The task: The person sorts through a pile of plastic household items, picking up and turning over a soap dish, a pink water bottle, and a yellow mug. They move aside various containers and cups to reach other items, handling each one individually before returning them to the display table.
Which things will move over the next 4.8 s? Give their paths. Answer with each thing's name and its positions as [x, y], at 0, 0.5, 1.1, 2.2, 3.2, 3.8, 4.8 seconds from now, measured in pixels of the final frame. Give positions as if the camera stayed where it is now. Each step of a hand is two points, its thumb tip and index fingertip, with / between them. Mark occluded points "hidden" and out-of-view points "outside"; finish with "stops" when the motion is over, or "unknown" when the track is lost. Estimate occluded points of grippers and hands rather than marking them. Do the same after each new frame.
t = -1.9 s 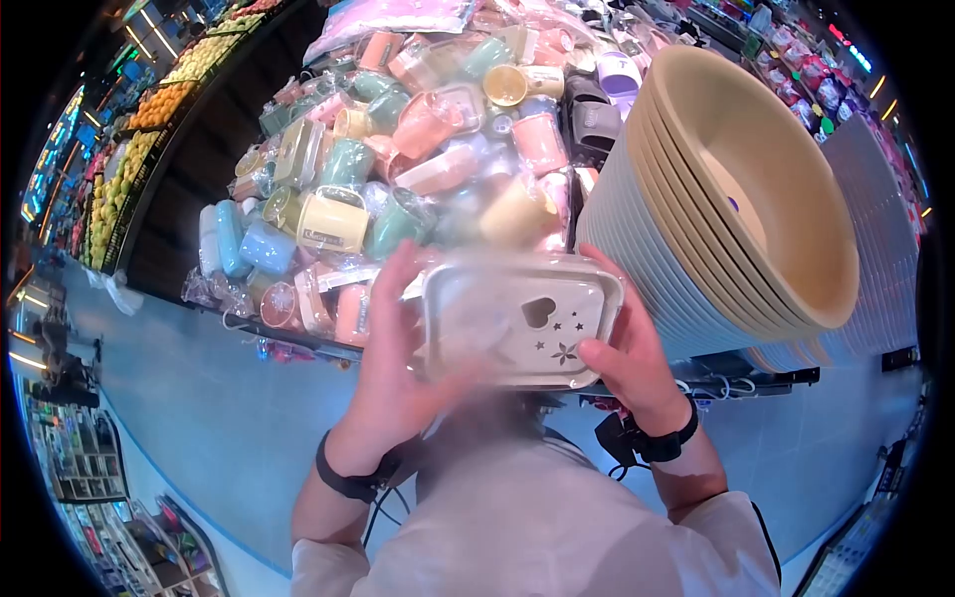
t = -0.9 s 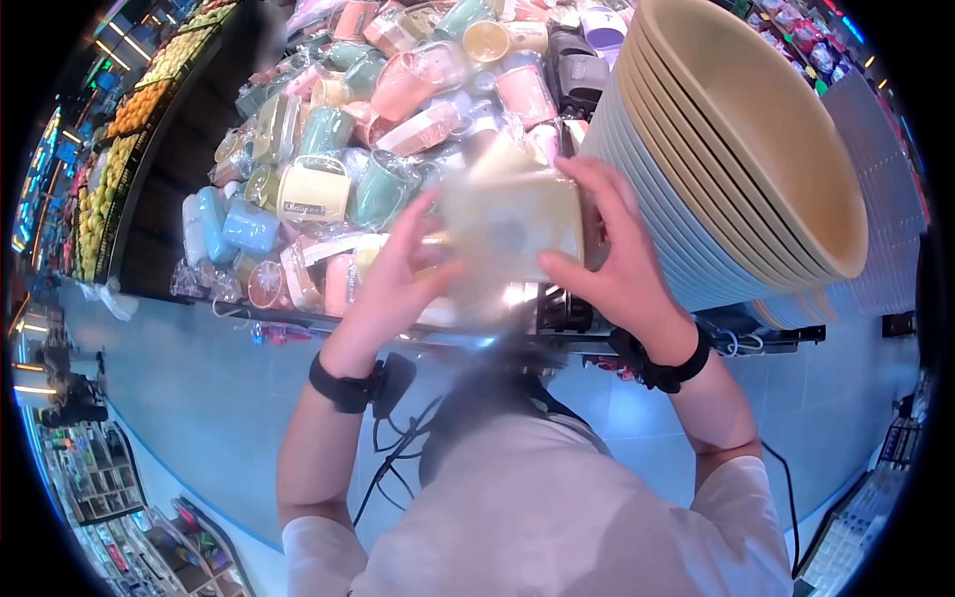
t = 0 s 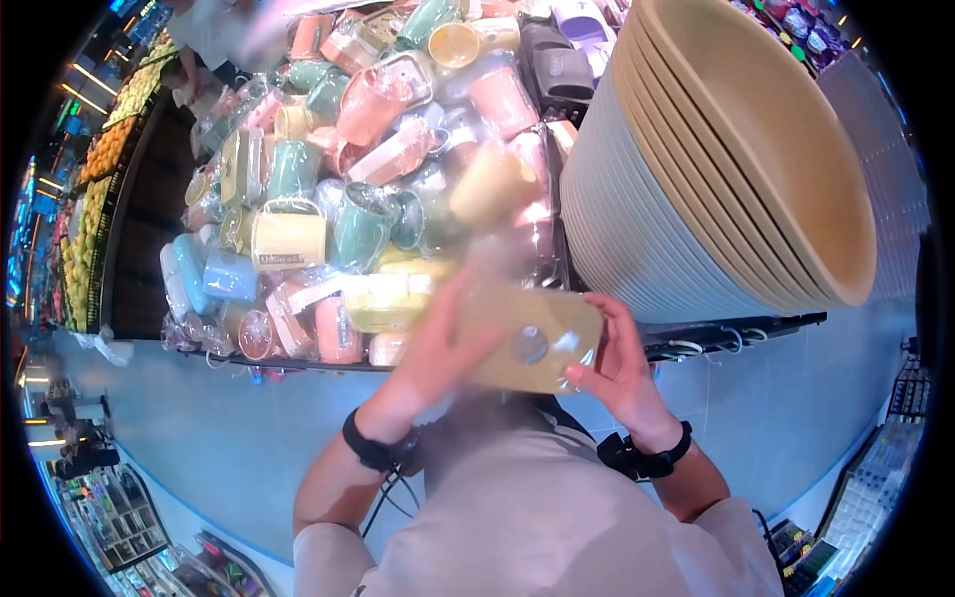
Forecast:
tan soap dish with white base: [528, 340] [414, 227] [467, 234] stops
left hand: [497, 330]/[480, 267] [366, 219]/[341, 191] [409, 309]/[398, 277] [444, 354]/[442, 345] [488, 323]/[483, 297] [490, 342]/[487, 306] [491, 346]/[483, 332]
right hand: [567, 374]/[585, 295] [456, 215]/[463, 181] [503, 297]/[499, 292] [468, 323]/[469, 324] [495, 351]/[503, 267] [512, 362]/[490, 296] [500, 336]/[484, 313]

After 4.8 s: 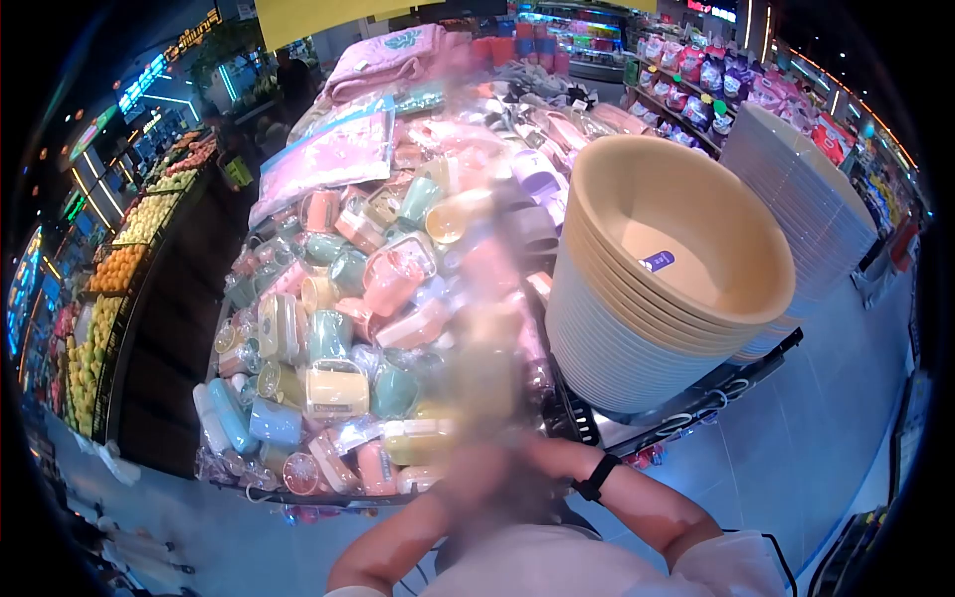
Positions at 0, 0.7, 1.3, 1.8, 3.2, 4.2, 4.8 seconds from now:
tan soap dish with white base: [486, 382] [501, 406] [514, 426] [515, 440] [501, 448] [508, 403] [503, 371]
left hand: [514, 464]/[506, 455] [497, 403]/[493, 361] [490, 423]/[483, 404] [502, 468]/[494, 445] [501, 473]/[502, 449] [501, 439]/[493, 364] [505, 411]/[471, 354]
right hand: [521, 454]/[504, 439] [527, 462]/[523, 445] [539, 412]/[540, 380] [521, 418]/[524, 409] [505, 445]/[508, 427] [521, 423]/[515, 381] [519, 392]/[519, 351]

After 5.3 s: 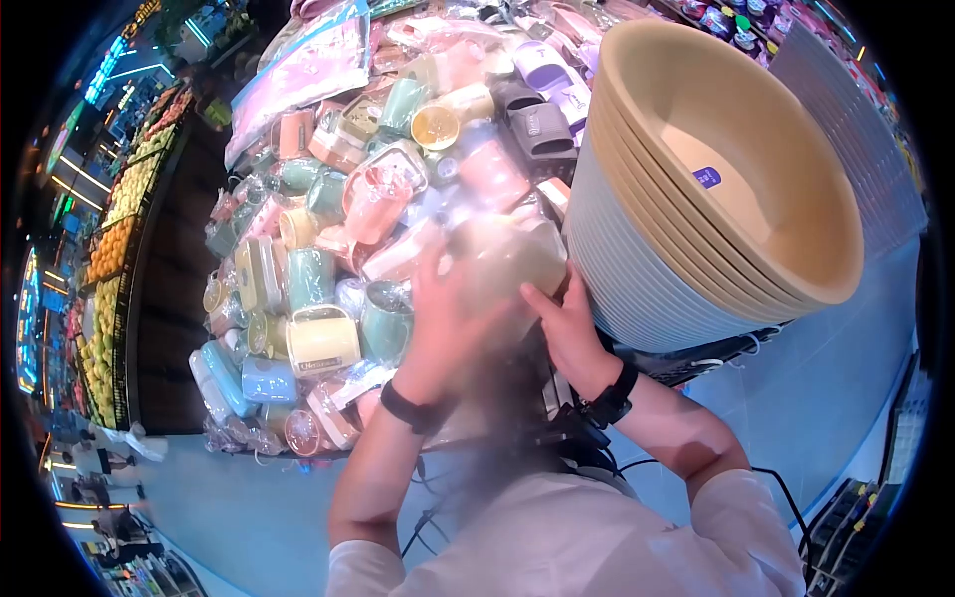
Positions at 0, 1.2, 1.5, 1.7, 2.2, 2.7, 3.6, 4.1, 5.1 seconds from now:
tan soap dish with white base: [500, 276] [519, 378] [512, 367] [509, 363] [505, 360] [505, 364] [499, 365] [495, 380] hidden
yellow soap box: [420, 385] [420, 385] [420, 385] [420, 385] [420, 385] [420, 385] [420, 385] [432, 388] [507, 368]
left hand: [498, 300]/[462, 246] [506, 372]/[505, 359] [521, 365]/[510, 367] [519, 370]/[502, 363] [527, 374]/[481, 326] [522, 392]/[491, 358] [538, 437]/[514, 411] [397, 410]/[380, 390] [502, 388]/[471, 337]
right hand: [524, 291]/[544, 252] [525, 362]/[516, 376] [513, 362]/[507, 369] [509, 361]/[502, 358] [501, 365]/[487, 350] [515, 395]/[508, 372] [530, 424]/[531, 411] [482, 417]/[468, 379] [517, 360]/[504, 325]

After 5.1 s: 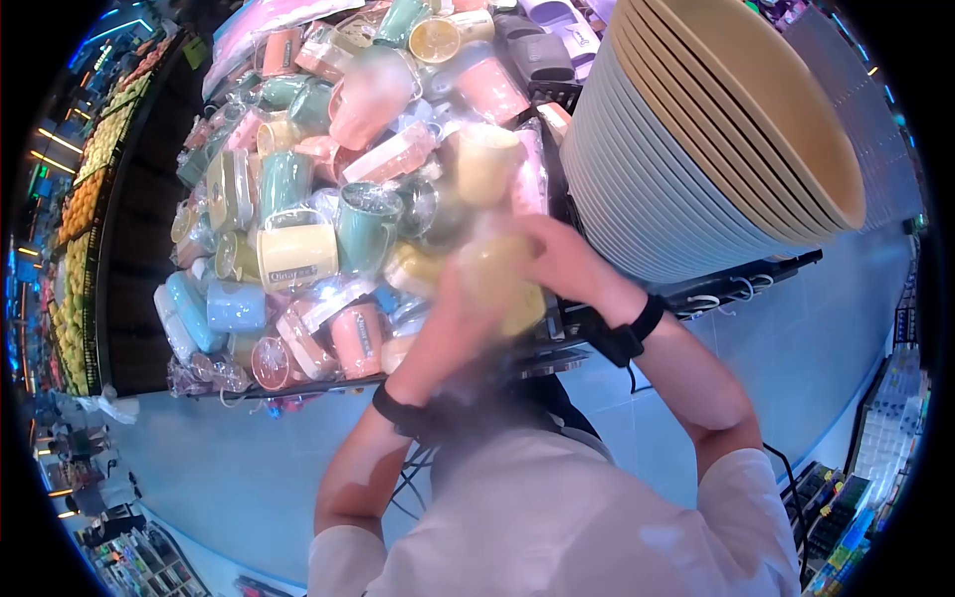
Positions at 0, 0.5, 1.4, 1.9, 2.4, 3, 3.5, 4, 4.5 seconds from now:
slim pink bottle: [531, 179] [531, 179] [531, 179] [531, 179] [531, 191] [570, 246] hidden hidden hidden
left hand: [496, 304]/[464, 245] [488, 316]/[460, 282] [507, 299]/[514, 299] [511, 297]/[482, 259] [544, 217]/[544, 216] [571, 305]/[562, 282] [545, 228]/[554, 192] [558, 249]/[558, 223] [554, 244]/[551, 220]
right hand: [513, 272]/[500, 233] [516, 316]/[505, 267] [508, 323]/[496, 307] [536, 261]/[526, 266] [533, 265]/[550, 222] [560, 347]/[579, 279] [550, 331]/[560, 283] [548, 323]/[549, 308] [530, 333]/[546, 319]

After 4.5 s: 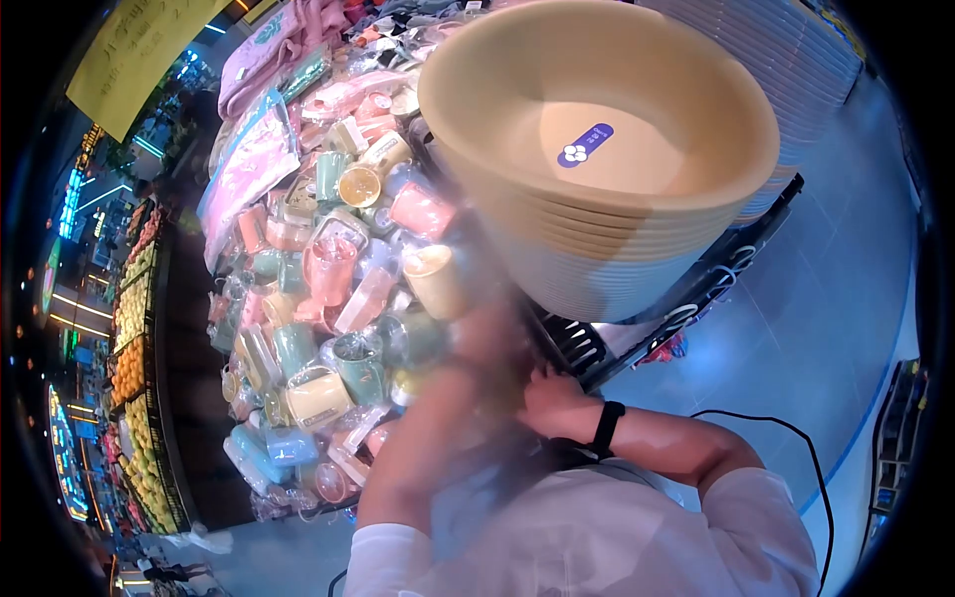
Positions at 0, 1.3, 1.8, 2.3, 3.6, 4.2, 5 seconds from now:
yellow mug: [436, 279] [434, 293] [429, 302] [431, 293] [451, 371] [472, 392] [438, 287]
slim blue bottle: hidden [450, 256] [447, 282] [457, 247] [430, 315] stops
left hand: [517, 325]/[508, 304] [418, 303]/[408, 286] [409, 308]/[383, 290] [420, 332]/[404, 299] [424, 419]/[415, 408] [435, 466]/[408, 441] [435, 461]/[411, 443]
right hand: [512, 412]/[530, 392] [465, 285]/[470, 253] [416, 290]/[435, 275] [464, 261]/[469, 247] [460, 410]/[427, 343] [492, 414]/[469, 376] [447, 315]/[445, 285]

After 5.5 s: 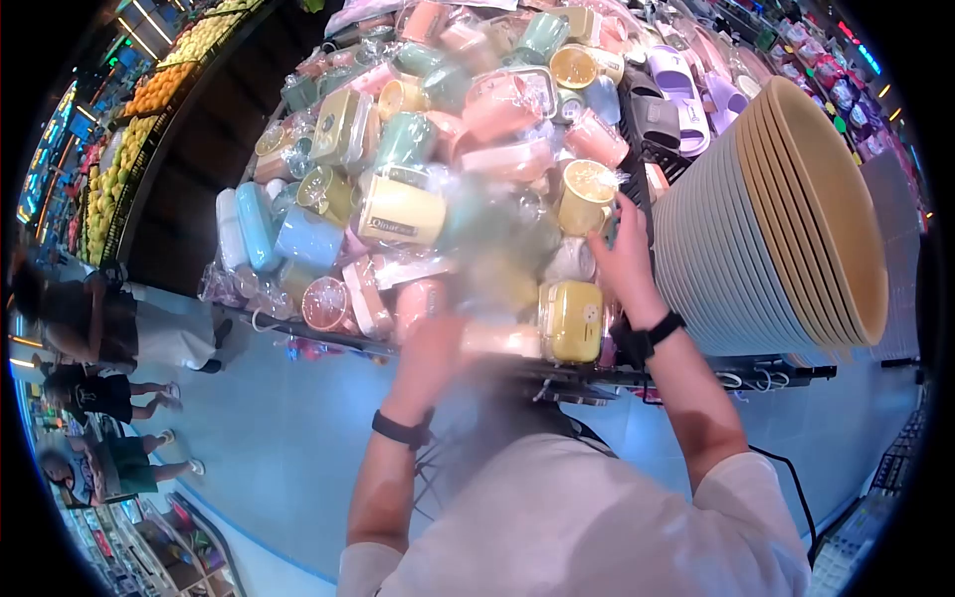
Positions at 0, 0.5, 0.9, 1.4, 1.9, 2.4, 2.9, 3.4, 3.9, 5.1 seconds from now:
yellow soap box: [571, 321] [571, 321] [571, 321] [571, 321] [571, 321] [568, 312] [577, 320] [571, 319] [574, 319] [558, 304]
peach soap box: [498, 340] [531, 385] [545, 411] [591, 328] [622, 319] [619, 322] [619, 319] [617, 316] [616, 319] [605, 311]
left hand: [479, 353]/[469, 318] [505, 417]/[498, 371] [535, 445]/[542, 381] [576, 369]/[572, 315] [593, 376]/[603, 333] [577, 355]/[589, 319] [571, 346]/[570, 299] [563, 346]/[554, 292] [564, 337]/[564, 304] [431, 353]/[434, 337]
right hand: [599, 234]/[619, 197] [572, 382]/[562, 364] [580, 442]/[569, 383] [617, 328]/[629, 289] [596, 377]/[617, 328] [598, 376]/[614, 322] [597, 362]/[610, 298] [599, 361]/[608, 300] [609, 346]/[614, 306] [482, 328]/[484, 316]

